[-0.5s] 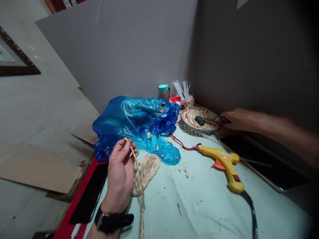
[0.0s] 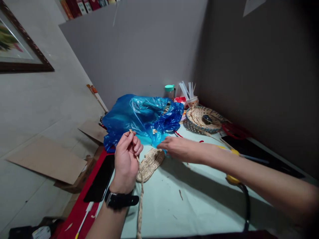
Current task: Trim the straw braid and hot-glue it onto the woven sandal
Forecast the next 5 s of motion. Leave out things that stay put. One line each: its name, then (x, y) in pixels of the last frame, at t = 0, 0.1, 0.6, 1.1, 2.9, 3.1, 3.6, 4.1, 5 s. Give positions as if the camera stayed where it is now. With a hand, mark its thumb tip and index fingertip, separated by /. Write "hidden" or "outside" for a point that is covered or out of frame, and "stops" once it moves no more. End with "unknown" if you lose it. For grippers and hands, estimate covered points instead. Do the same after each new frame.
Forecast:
woven straw sandal sole: (150, 164) (148, 167) (141, 151) (169, 238) outside (196, 163) (193, 155) (188, 158) (177, 149)
straw braid: (141, 189) (134, 194) (123, 206) (125, 200) (141, 186) (150, 182) (172, 181) (169, 182) (158, 194)
left hand: (135, 133)/(134, 135) (131, 136)/(130, 137) (121, 145)/(119, 146) (119, 140)/(118, 142) (157, 131)/(155, 128) (154, 127)/(155, 127) (177, 139)/(171, 141) (179, 152)/(179, 147) (170, 140)/(167, 140)
right hand: (165, 157)/(162, 150) (153, 165)/(149, 158) (147, 153)/(144, 146) (183, 233)/(193, 234) (231, 212)/(224, 214) (216, 170)/(215, 172) (201, 149)/(197, 154) (198, 151)/(195, 155) (229, 131)/(226, 135)

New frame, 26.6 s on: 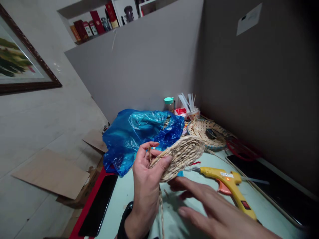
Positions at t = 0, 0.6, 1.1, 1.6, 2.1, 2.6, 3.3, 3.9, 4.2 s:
woven straw sandal sole: (179, 157) (143, 143) (184, 174) (179, 174) (182, 175) (184, 177) (182, 175) (183, 174) (186, 175)
straw braid: (161, 209) (209, 161) (180, 158) (177, 162) (182, 167) (183, 167) (182, 167) (183, 166) (185, 166)
left hand: (170, 153)/(157, 145) (135, 136)/(119, 129) (173, 166)/(166, 155) (170, 169)/(169, 156) (173, 166)/(176, 161) (175, 167)/(176, 160) (172, 165)/(176, 159) (171, 166)/(179, 163) (171, 167)/(180, 164)
right hand: (178, 208)/(169, 185) (184, 141)/(181, 147) (196, 155)/(186, 153) (201, 166)/(184, 155) (205, 169)/(191, 158) (208, 172)/(192, 159) (208, 180)/(192, 164) (205, 171)/(194, 164) (207, 164)/(195, 164)

